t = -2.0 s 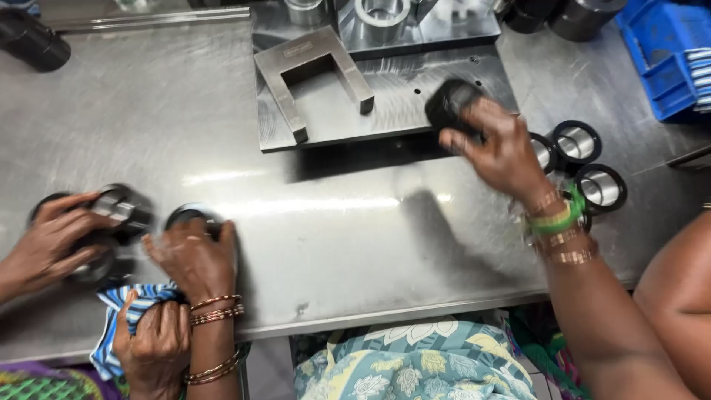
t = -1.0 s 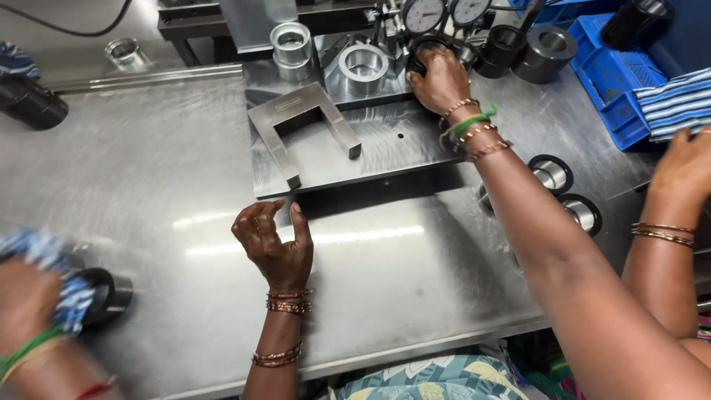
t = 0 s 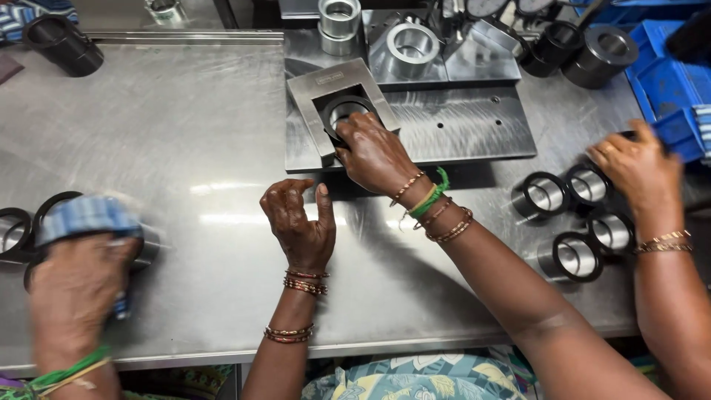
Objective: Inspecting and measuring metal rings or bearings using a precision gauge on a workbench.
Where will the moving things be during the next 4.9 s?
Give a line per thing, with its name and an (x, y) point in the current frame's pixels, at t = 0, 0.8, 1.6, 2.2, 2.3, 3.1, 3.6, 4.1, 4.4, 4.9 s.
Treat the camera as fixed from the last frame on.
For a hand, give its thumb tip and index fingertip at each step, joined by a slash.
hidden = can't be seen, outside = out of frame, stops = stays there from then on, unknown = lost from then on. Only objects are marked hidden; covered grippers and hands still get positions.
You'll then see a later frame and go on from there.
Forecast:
black metal ring with silver bore: (349, 118) (359, 107) (252, 218) (181, 207) stops
black metal ring with silver bore: (541, 197) (523, 198) (492, 174) (482, 25) (482, 20) (373, 150) (350, 112) (358, 114) (348, 103) (361, 142)
black metal ring with silver bore: (585, 184) (585, 184) (585, 184) (585, 184) (585, 184) (585, 184) (585, 184) (585, 184) (585, 184) (502, 224)
left hand: (323, 185)/(313, 185) (389, 128)/(354, 103) (285, 213)/(264, 222) (241, 194)/(219, 192) (249, 191)/(233, 192) (256, 195)/(247, 198) (257, 193)/(244, 197) (320, 173)/(290, 160) (399, 126)/(364, 100) (396, 154)/(370, 165)
right hand: (338, 153)/(341, 133) (474, 218)/(488, 210) (464, 203)/(468, 178) (451, 50)/(466, 38) (452, 44)/(465, 29) (368, 190)/(371, 171) (338, 150)/(345, 138) (438, 200)/(449, 162) (526, 227)/(558, 202) (461, 232)/(479, 213)

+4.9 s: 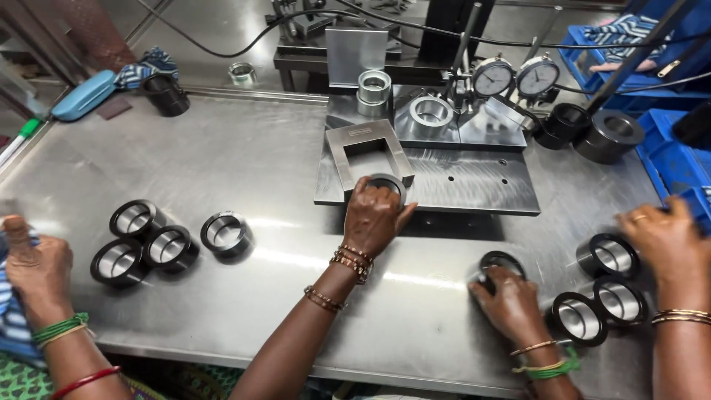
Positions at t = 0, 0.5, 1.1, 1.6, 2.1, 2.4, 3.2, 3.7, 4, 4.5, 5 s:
black metal ring with silver bore: (384, 191) (278, 256) (236, 256) (233, 260) (234, 264) (235, 267) (231, 276) stops
black metal ring with silver bore: (500, 272) (447, 276) (499, 121) (493, 103) (450, 160) (385, 186) (375, 161) (397, 170) (398, 234) (280, 237) (266, 227)
black metal ring with silver bore: (610, 257) (610, 257) (610, 257) (610, 257) (610, 257) (610, 257) (610, 257) (563, 249) (532, 267) (467, 241) (499, 126)
left hand: (414, 205)/(390, 212) (310, 265)/(291, 272) (264, 251)/(245, 263) (261, 257)/(244, 270) (262, 259)/(243, 268) (262, 264)/(247, 271) (382, 181)/(361, 168) (416, 181)/(390, 184) (413, 255)/(387, 254) (304, 252)/(284, 253) (292, 236)/(271, 241)
right hand: (472, 288)/(491, 272) (438, 301)/(448, 287) (476, 139)/(494, 125) (474, 118)/(486, 108) (437, 178)/(453, 165) (375, 220)/(381, 208) (364, 202)/(365, 180) (526, 269)/(545, 252) (498, 281)/(510, 270) (453, 272)/(450, 253) (476, 144)/(492, 132)

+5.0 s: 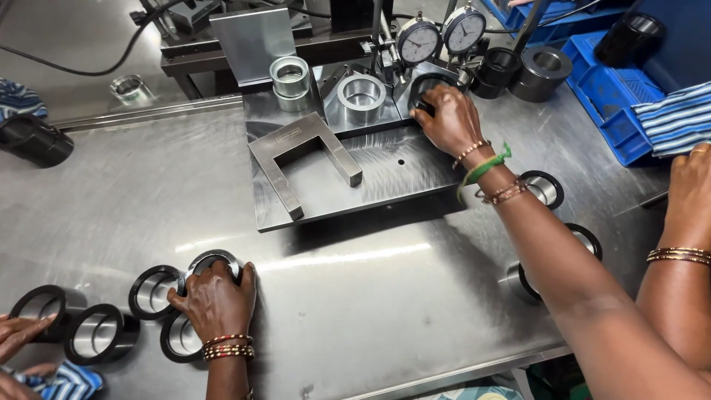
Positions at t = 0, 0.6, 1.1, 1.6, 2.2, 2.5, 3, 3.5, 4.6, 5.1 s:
black metal ring with silver bore: (213, 272) (218, 271) (220, 276) (221, 275) (177, 269) stops
black metal ring with silver bore: (431, 93) (427, 85) (343, 209) (320, 177) (314, 177) (315, 170) (294, 303) (246, 303) (212, 287) (207, 301)
black metal ring with silver bore: (528, 280) (528, 280) (528, 280) (528, 280) (528, 280) (541, 277) (537, 278) (456, 169) (414, 84) (327, 222)
left hand: (248, 268)/(226, 280) (252, 266)/(230, 277) (254, 271)/(235, 284) (255, 271)/(237, 283) (313, 214)/(279, 201) (364, 181)/(330, 174) (330, 304)/(312, 321) (277, 300)/(225, 265) (234, 280)/(191, 265) (234, 285)/(189, 272)
right hand: (413, 115)/(425, 99) (410, 104)/(420, 91) (345, 244)/(348, 227) (316, 213)/(320, 195) (489, 282)/(526, 240) (497, 289)/(531, 259) (507, 293)/(526, 281) (442, 188)/(454, 168) (400, 106)/(411, 94) (332, 249)/(339, 231)

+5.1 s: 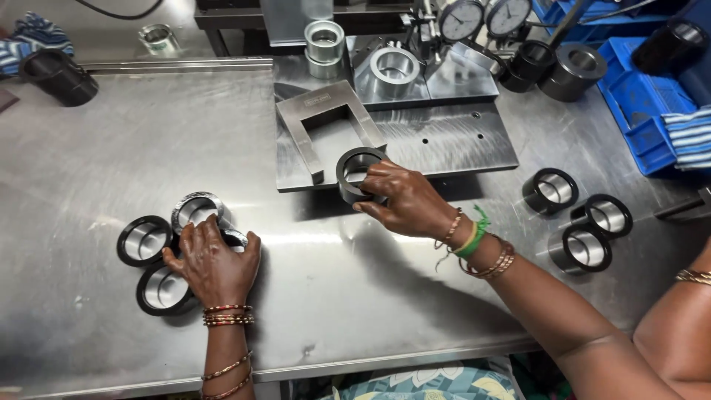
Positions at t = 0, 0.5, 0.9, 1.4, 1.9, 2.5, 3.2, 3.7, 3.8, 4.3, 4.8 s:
black metal ring with silver bore: (362, 174) (341, 142) (341, 127) (380, 192) (281, 212) (181, 220) (147, 246) hidden hidden hidden hidden
black metal ring with silver bore: (551, 190) (551, 190) (551, 190) (537, 183) (439, 216) (463, 57) (431, 120) (346, 157) (338, 146) (340, 128) (350, 146)
black metal ring with silver bore: hidden hidden hidden hidden (549, 186) (549, 186) (549, 186) (549, 186) (549, 186) (549, 186) (530, 195)
left hand: (251, 237)/(209, 219) (264, 227)/(235, 211) (374, 162)/(341, 132) (399, 209)/(378, 213) (307, 228)/(285, 235) (212, 210)/(180, 218) (255, 200)/(227, 191) (251, 207)/(233, 204) (251, 208)/(234, 206) (371, 147)/(333, 128) (380, 158)/(353, 169)
right hand: (356, 209)/(364, 193) (329, 178)/(334, 159) (389, 206)/(388, 167) (507, 201)/(519, 191) (427, 252)/(426, 238) (441, 85)/(451, 67) (417, 148)/(424, 132) (338, 194)/(343, 182) (330, 182)/(333, 165) (327, 187)/(325, 148) (500, 211)/(525, 194)

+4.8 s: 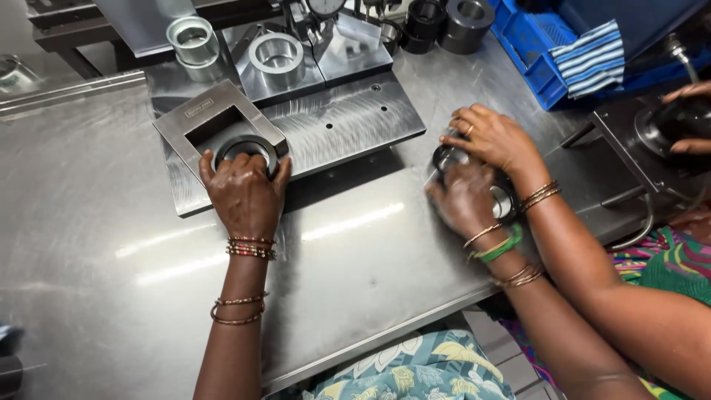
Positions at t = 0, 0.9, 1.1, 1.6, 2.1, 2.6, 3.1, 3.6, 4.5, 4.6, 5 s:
black metal ring with silver bore: (244, 157) (99, 281) (62, 299) (41, 312) (51, 322) stops
black metal ring with silver bore: (451, 161) (321, 158) (335, 58) (338, 34) (328, 95) (229, 173) (212, 154) (232, 149) (148, 254) (101, 265) (111, 263)
black metal ring with silver bore: hidden (434, 159) (434, 159) (434, 159) (434, 159) (434, 159) (434, 159) (460, 150) (336, 172) (327, 81) (338, 29)
left hand: (289, 157)/(264, 176) (142, 264)/(124, 281) (118, 271)/(76, 291) (111, 256)/(66, 271) (120, 253)/(82, 262) (119, 263)/(74, 272) (223, 192)/(192, 182) (288, 160)/(249, 162) (191, 246)/(169, 267) (146, 242)/(127, 261) (161, 251)/(131, 260)
right hand: (431, 181)/(452, 158) (333, 187)/(326, 165) (329, 88)/(341, 66) (327, 57)/(338, 39) (326, 121)/(341, 97) (243, 208)/(245, 188) (233, 197)/(209, 165) (437, 167)/(456, 138) (345, 203)/(344, 181) (330, 115)/(343, 96) (336, 59)/(344, 38)

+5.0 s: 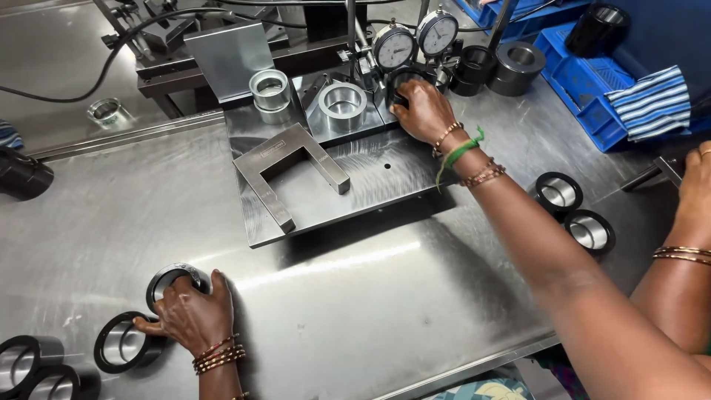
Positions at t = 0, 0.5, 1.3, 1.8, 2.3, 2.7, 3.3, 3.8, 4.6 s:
black metal ring with silver bore: (407, 87) (389, 108) (297, 200) (314, 192) (320, 275) (224, 296) (215, 298) (214, 298) (212, 309)
black metal ring with silver bore: (546, 249) (546, 249) (546, 249) (546, 249) (491, 264) (429, 145) (392, 78) (380, 143) (287, 189)
left hand: (219, 280)/(192, 287) (204, 274)/(187, 280) (253, 261)/(236, 261) (350, 200)/(316, 202) (349, 284)/(323, 301) (261, 288)/(241, 301) (245, 285)/(228, 296) (244, 284)/(230, 297) (258, 269)/(249, 283)
right hand: (392, 108)/(400, 91) (378, 133)/(385, 118) (293, 234)/(294, 216) (444, 256)/(450, 224) (466, 287)/(475, 274) (414, 171)/(425, 149) (375, 97)/(384, 85) (371, 168)/(377, 154) (288, 224)/(288, 205)

